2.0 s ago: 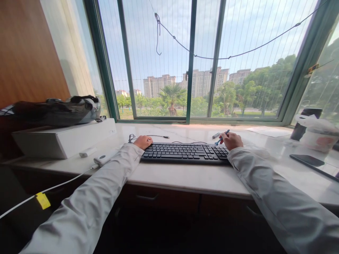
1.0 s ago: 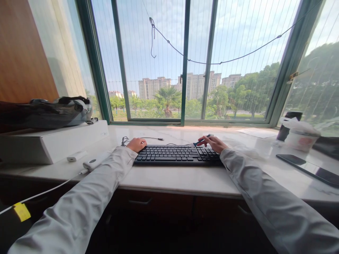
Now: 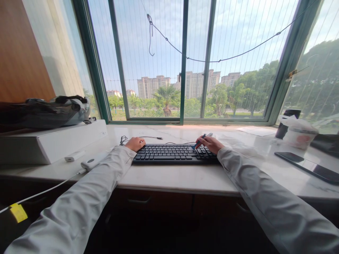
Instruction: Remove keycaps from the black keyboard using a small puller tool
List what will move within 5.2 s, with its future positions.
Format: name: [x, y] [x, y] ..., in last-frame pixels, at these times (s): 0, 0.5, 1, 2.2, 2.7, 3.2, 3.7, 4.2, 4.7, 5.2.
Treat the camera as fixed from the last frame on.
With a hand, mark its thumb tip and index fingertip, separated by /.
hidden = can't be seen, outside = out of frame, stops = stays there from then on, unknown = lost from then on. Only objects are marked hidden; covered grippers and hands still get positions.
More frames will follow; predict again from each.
right hand: [198, 138]/[196, 144] [198, 138]/[195, 142] [199, 137]/[195, 139] [196, 143]/[193, 148] [199, 139]/[200, 144] [196, 144]/[196, 149] [199, 142]/[200, 146] [198, 143]/[199, 147] [201, 142]/[203, 145] [203, 138]/[205, 142]

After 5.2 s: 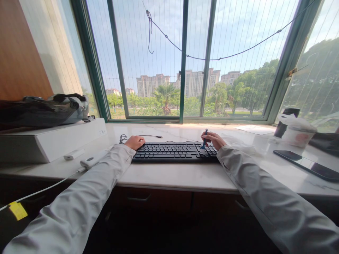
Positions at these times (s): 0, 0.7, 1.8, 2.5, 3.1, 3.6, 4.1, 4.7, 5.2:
right hand: [202, 137]/[204, 140] [206, 134]/[206, 139] [203, 134]/[203, 137] [203, 134]/[203, 137] [201, 132]/[200, 135] [200, 135]/[200, 138] [200, 135]/[201, 139] [200, 136]/[199, 139] [205, 132]/[205, 138]

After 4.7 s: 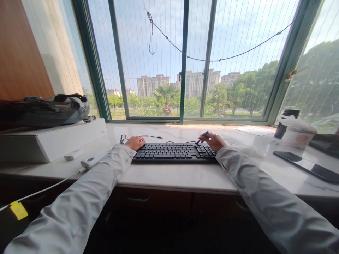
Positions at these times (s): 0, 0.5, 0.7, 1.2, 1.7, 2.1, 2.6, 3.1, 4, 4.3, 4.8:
small blue brush tool: [202, 138] [207, 136] [207, 134] [205, 137] [207, 140] [208, 141] [204, 138] [209, 137] [207, 139] [209, 136] [208, 135]
right hand: [200, 136]/[200, 140] [205, 133]/[205, 138] [205, 133]/[205, 135] [203, 137]/[205, 140] [203, 136]/[206, 141] [203, 137]/[208, 143] [200, 136]/[201, 140] [205, 134]/[207, 138] [204, 135]/[206, 140] [205, 132]/[206, 138] [205, 133]/[205, 137]

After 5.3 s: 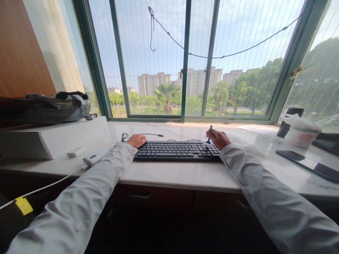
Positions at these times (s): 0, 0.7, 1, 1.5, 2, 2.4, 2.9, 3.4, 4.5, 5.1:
small blue brush tool: [210, 135] [210, 134] [210, 130] [156, 133] [152, 136] [165, 136] [192, 135] hidden [176, 138] [177, 145]
right hand: [207, 132]/[207, 137] [207, 133]/[207, 137] [208, 127]/[208, 133] [150, 133]/[154, 136] [147, 137]/[152, 139] [161, 138]/[165, 139] [188, 137]/[191, 138] unknown

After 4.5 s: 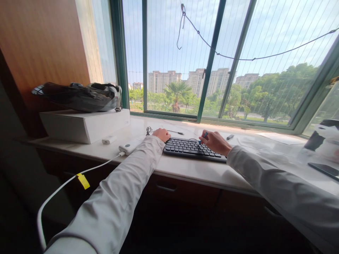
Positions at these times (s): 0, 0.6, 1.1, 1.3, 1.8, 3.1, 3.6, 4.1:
small blue brush tool: [204, 138] [208, 144] [201, 142] [192, 137] [175, 138] hidden hidden [211, 140]
right hand: [200, 138]/[202, 141] [204, 144]/[206, 147] [197, 142]/[199, 145] [188, 138]/[190, 140] [170, 139]/[173, 141] unknown

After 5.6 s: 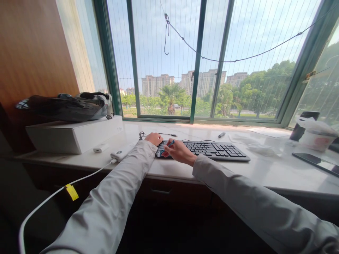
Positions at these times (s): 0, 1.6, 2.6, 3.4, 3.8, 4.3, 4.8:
small blue brush tool: [167, 147] [260, 149] [257, 146] [242, 150] [228, 135] [205, 126] [206, 132]
right hand: [162, 147]/[166, 149] [254, 147]/[259, 151] [251, 145]/[253, 147] [238, 151]/[238, 152] [225, 135]/[224, 138] [204, 128]/[203, 130] [203, 132]/[204, 133]

